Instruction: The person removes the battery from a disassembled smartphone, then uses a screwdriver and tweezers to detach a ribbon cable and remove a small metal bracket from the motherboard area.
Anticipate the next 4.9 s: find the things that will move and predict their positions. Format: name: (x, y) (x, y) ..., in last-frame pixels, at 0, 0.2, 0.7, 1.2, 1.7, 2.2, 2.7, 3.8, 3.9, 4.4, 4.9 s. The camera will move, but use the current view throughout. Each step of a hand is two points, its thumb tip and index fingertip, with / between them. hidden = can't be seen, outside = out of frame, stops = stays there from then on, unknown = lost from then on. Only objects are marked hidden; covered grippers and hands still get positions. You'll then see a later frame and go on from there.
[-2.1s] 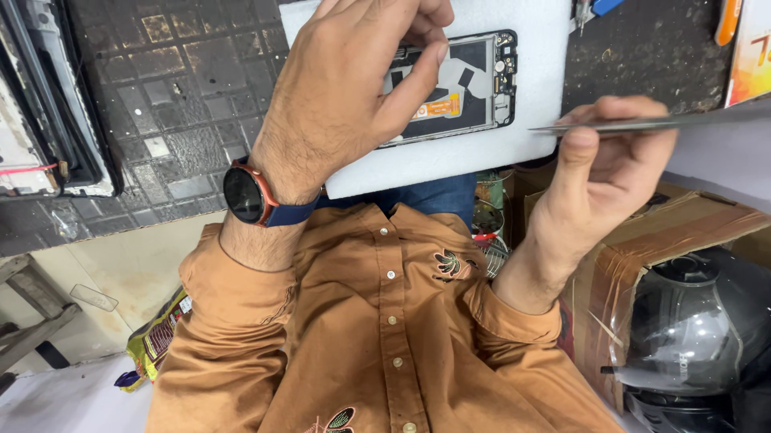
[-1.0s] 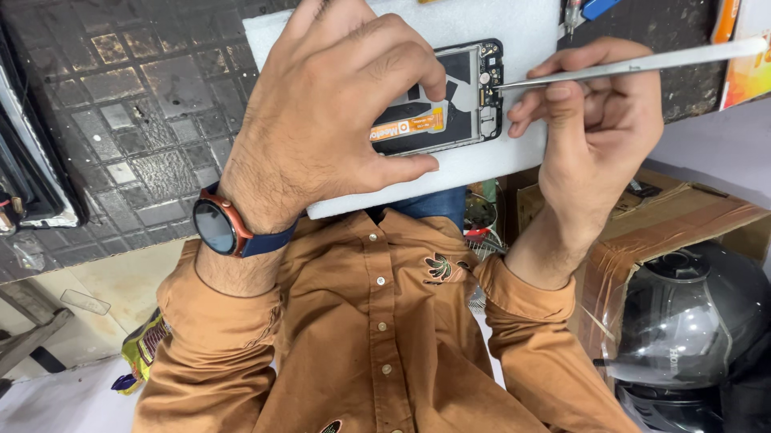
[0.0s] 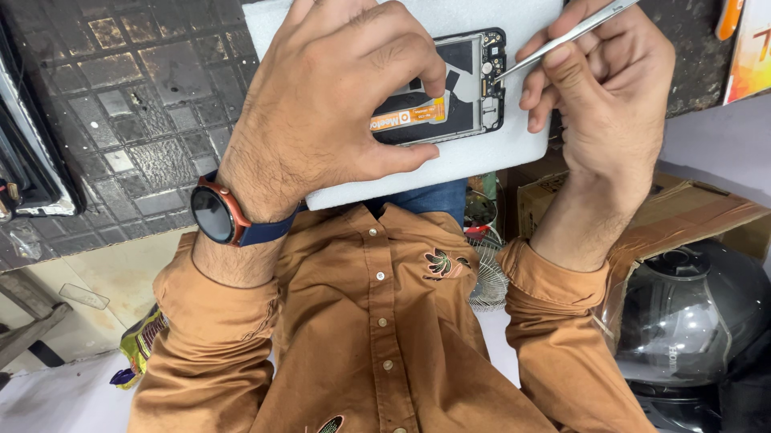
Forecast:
metal tweezers: (578, 31) (588, 27) (634, 53) (629, 59) (616, 68) (622, 57) (624, 29) (657, 47) (637, 49) (618, 53) (629, 34)
right hand: (552, 35)/(558, 40) (568, 34)/(571, 36) (565, 66)/(578, 55) (562, 69)/(572, 61) (548, 67)/(568, 62) (568, 54)/(573, 53) (583, 36)/(577, 44) (607, 37)/(617, 31) (588, 43)/(603, 39) (545, 43)/(577, 43) (530, 28)/(562, 29)

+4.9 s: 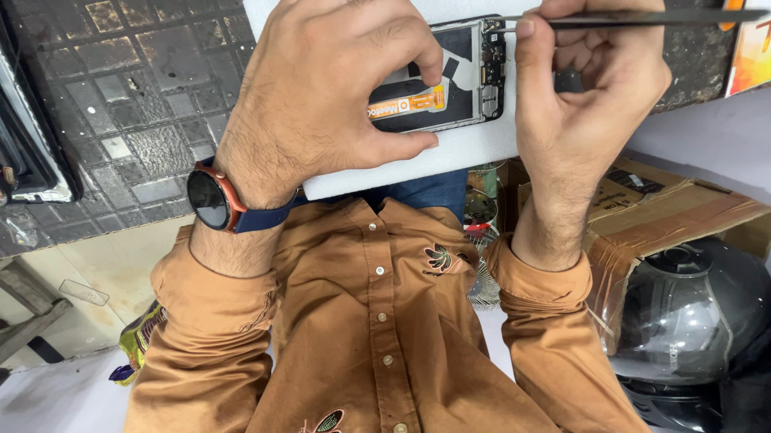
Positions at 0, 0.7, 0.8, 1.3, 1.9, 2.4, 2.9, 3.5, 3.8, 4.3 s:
metal tweezers: (632, 18) (556, 101) (560, 99) (531, 118) (521, 122) (552, 111) (575, 98) (547, 128) (541, 126) (553, 107)
right hand: (532, 14)/(565, 14) (508, 53)/(543, 75) (513, 50)/(547, 72) (492, 61)/(517, 90) (489, 66)/(509, 87) (502, 62)/(541, 84) (510, 60)/(567, 65) (489, 80)/(541, 81) (489, 70)/(530, 77) (502, 50)/(538, 72)

